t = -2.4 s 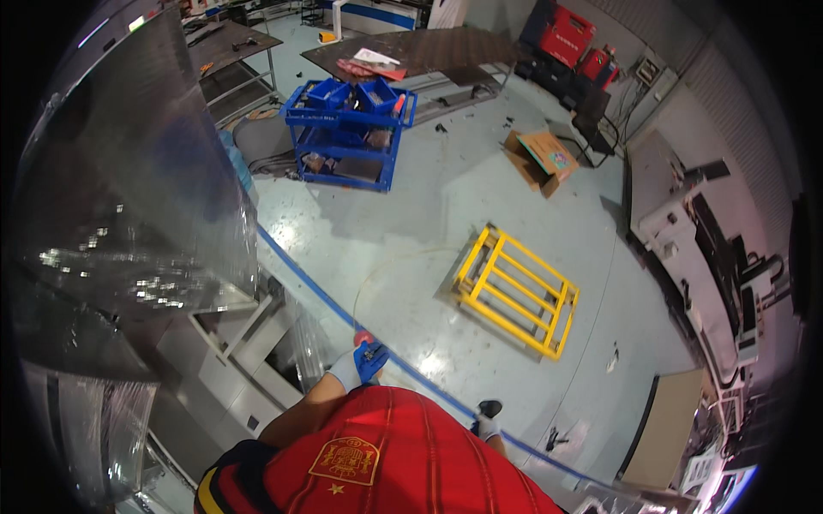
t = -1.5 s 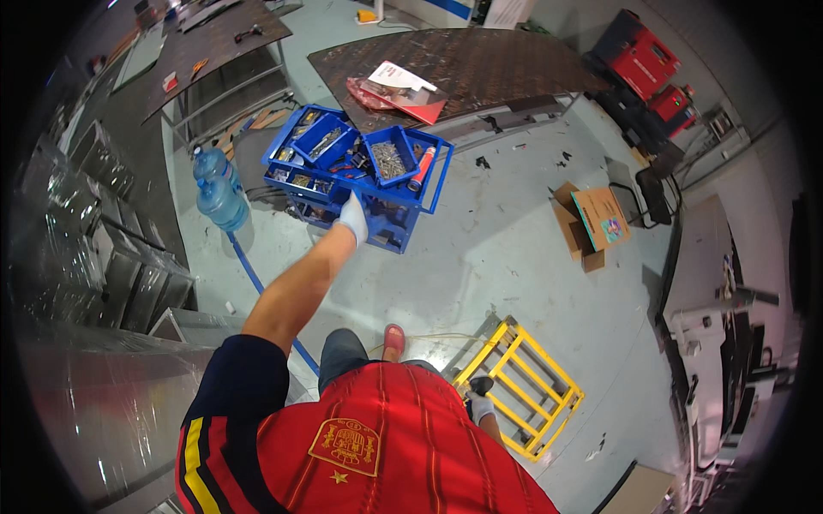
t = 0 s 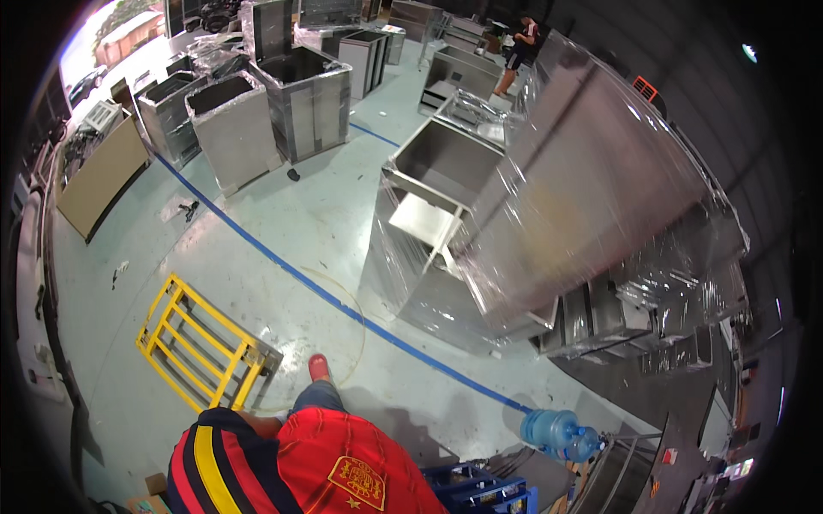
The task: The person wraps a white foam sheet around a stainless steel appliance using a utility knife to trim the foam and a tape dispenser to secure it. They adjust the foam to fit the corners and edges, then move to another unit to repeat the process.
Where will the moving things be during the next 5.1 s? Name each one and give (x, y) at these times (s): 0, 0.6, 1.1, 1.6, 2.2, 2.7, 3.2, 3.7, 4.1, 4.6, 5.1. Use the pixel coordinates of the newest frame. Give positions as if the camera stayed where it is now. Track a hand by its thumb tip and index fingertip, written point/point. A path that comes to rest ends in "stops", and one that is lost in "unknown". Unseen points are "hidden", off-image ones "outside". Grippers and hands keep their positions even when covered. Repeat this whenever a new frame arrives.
left hand: (297, 425)/(293, 418) (275, 298)/(284, 305) (283, 253)/(280, 262) (298, 202)/(293, 208) (331, 144)/(329, 147) (361, 111)/(356, 117) (364, 92)/(365, 94) (372, 81)/(374, 81) (355, 57)/(352, 65) (355, 68)/(356, 70) (354, 60)/(351, 62)
right hand: (516, 508)/(530, 513) (378, 382)/(383, 387) (369, 219)/(371, 228) (366, 140)/(367, 146) (399, 140)/(399, 148) (418, 85)/(419, 91) (418, 76)/(419, 82) (429, 78)/(429, 82) (443, 66)/(443, 71) (428, 65)/(429, 70) (404, 41)/(403, 45)

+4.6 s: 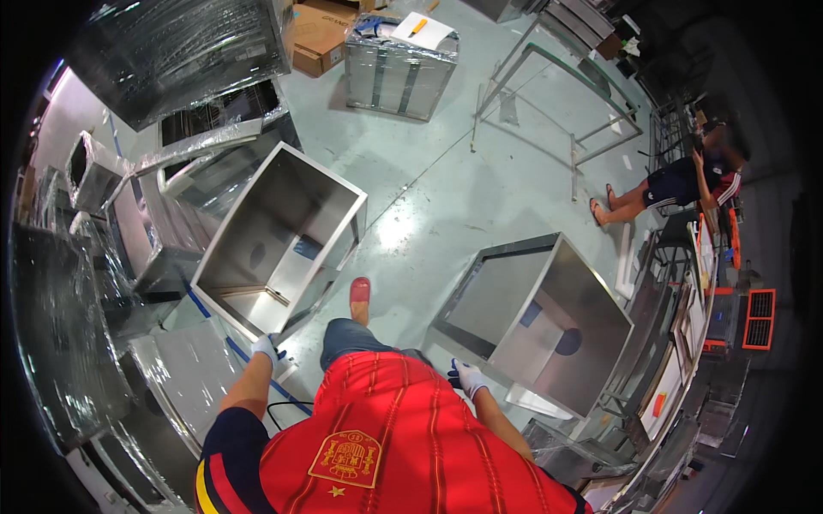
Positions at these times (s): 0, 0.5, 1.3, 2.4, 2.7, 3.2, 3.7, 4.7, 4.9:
stainless steel cabinet with white side: (280, 244) (279, 256) (344, 194) (385, 179) (390, 176) (393, 167) (393, 179) stops
left hand: (271, 331)/(274, 330) (256, 351)/(252, 350) (303, 280)/(293, 287) (400, 215)/(382, 225) (407, 204)/(387, 222) (405, 203)/(393, 223) (463, 164)/(452, 173) (558, 198)/(548, 199) (572, 202)/(560, 203)
right hand: (453, 359)/(452, 366) (409, 245)/(406, 252) (294, 265)/(308, 267) (434, 143)/(441, 157) (438, 146)/(447, 159) (460, 144)/(464, 151) (582, 245)/(585, 258) (555, 273)/(566, 301) (566, 285)/(569, 313)

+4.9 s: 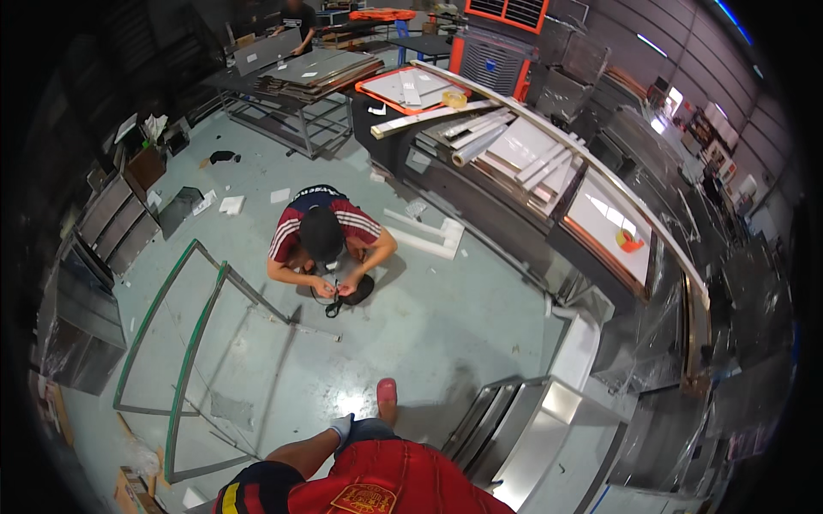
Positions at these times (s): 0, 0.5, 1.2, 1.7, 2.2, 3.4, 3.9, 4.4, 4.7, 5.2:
orange tape dispenser: (628, 240) (628, 240) (628, 240) hidden hidden (357, 314) outside outside outside outside
left hand: (355, 409)/(358, 421) (391, 358)/(387, 367) (439, 304)/(428, 317) (450, 272)/(453, 282) (474, 304)/(474, 318) (468, 426)/(475, 417) (423, 510)/(417, 506) outside outside outside
right hand: (477, 471)/(511, 465) (529, 377)/(544, 379) (607, 270)/(599, 279) (550, 170)/(551, 177) (501, 184)/(499, 183) (355, 316)/(348, 303) outside/(272, 513) outside outside outside

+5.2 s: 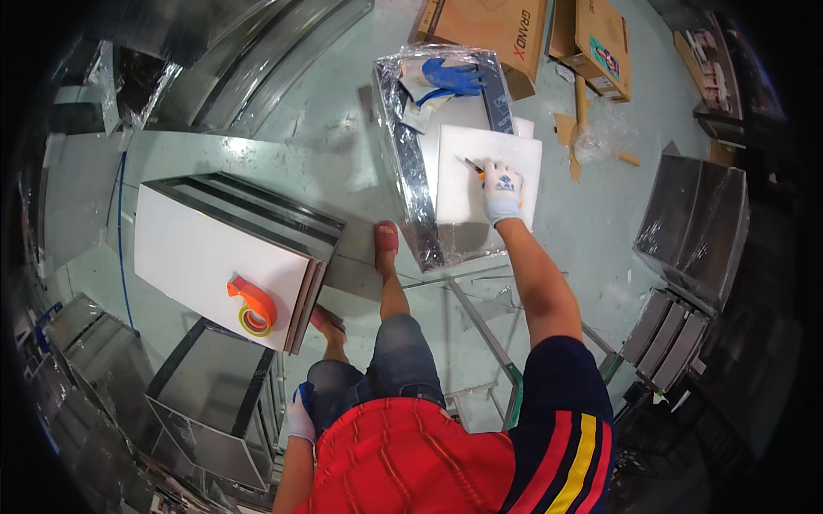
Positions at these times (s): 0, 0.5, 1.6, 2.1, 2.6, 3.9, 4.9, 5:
yellow utility knife: (478, 171) (549, 199) (292, 426) (227, 402) (191, 329) (172, 272) (145, 242) (145, 241)
white foam sheet: (486, 177) (494, 190) (246, 416) (228, 417) (186, 341) (150, 249) (138, 258) (135, 258)
left hand: (300, 390)/(307, 384) (319, 354)/(325, 343) (242, 402)/(240, 388) (208, 400)/(216, 386) (198, 335)/(201, 327) (174, 281)/(157, 246) (153, 249)/(159, 243) (146, 251)/(152, 244)
right hand: (492, 178)/(489, 161) (537, 194)/(539, 193) (314, 397)/(306, 384) (246, 376)/(247, 368) (211, 314)/(218, 305) (188, 267)/(194, 266) (162, 240)/(171, 234) (162, 242)/(171, 236)

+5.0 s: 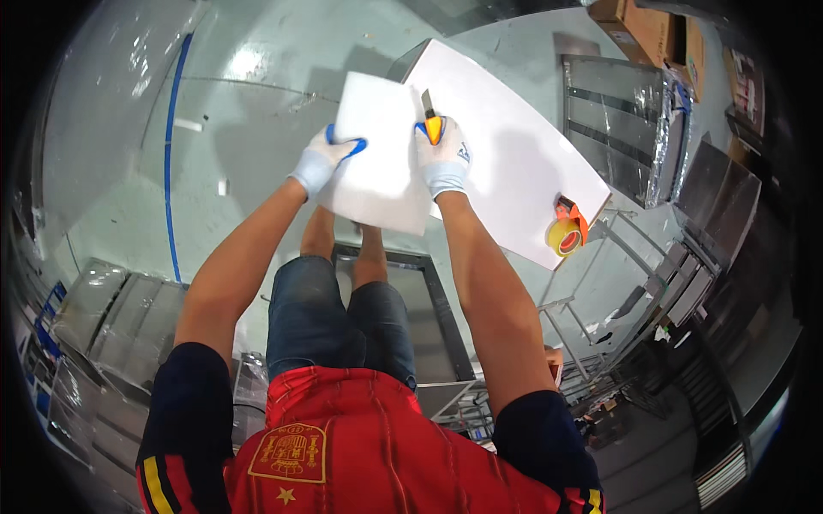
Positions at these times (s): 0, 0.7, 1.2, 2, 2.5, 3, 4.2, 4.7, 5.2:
yellow utility knife: (432, 125) (534, 259) (554, 298) (509, 297) (486, 286) (483, 303) (489, 305) (500, 310) (502, 315)
white foam sheet: (379, 152) (477, 279) (502, 292) (486, 291) (487, 293) (486, 321) (437, 306) (448, 267) (445, 278)
white foam offcut strip: hidden hidden hidden hidden hidden (535, 268) (536, 272) (507, 179) (507, 179)
left hand: (358, 144)/(353, 134) (440, 262)/(489, 192) (493, 277)/(500, 237) (496, 282)/(496, 250) (482, 290)/(492, 259) (484, 327)/(484, 291) (439, 267)/(433, 235) (418, 176)/(411, 165) (419, 162)/(403, 150)
right hand: (419, 131)/(434, 126) (518, 263)/(535, 243) (546, 301)/(562, 290) (502, 313)/(508, 295) (479, 305)/(482, 290) (479, 316)/(486, 302) (503, 297)/(486, 286) (486, 314)/(489, 299) (484, 315)/(489, 309)

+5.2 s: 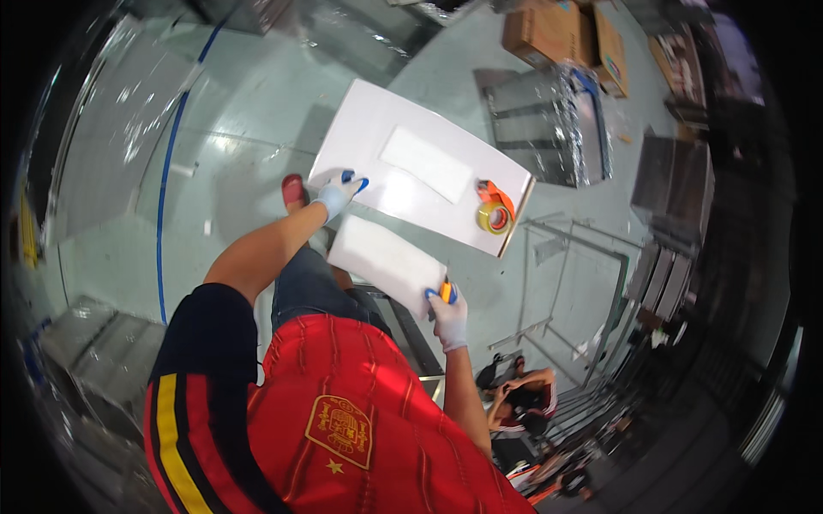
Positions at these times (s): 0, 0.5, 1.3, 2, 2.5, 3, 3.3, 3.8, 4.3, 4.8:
yellow utility knife: (446, 292) (344, 149) (339, 170) (337, 162) (342, 161) (345, 163) (374, 153) (387, 197) (390, 201) (390, 187)
white foam sheet: (387, 263) (326, 179) (332, 180) (341, 175) (335, 171) (340, 172) (349, 175) (348, 189) (351, 190) (353, 194)
left hand: (360, 180)/(349, 176) (327, 207)/(297, 185) (346, 193)/(317, 172) (341, 199)/(348, 199) (320, 170)/(336, 185) (327, 176)/(336, 187) (332, 182)/(309, 185) (314, 172)/(300, 167) (344, 185)/(316, 165) (344, 178)/(324, 160)
right hand: (429, 293)/(433, 289) (344, 162)/(346, 146) (337, 175)/(328, 160) (335, 169)/(327, 156) (338, 168)/(330, 153) (342, 166)/(336, 148) (365, 164)/(370, 149) (374, 189)/(382, 187) (379, 191)/(385, 191) (372, 190)/(385, 179)

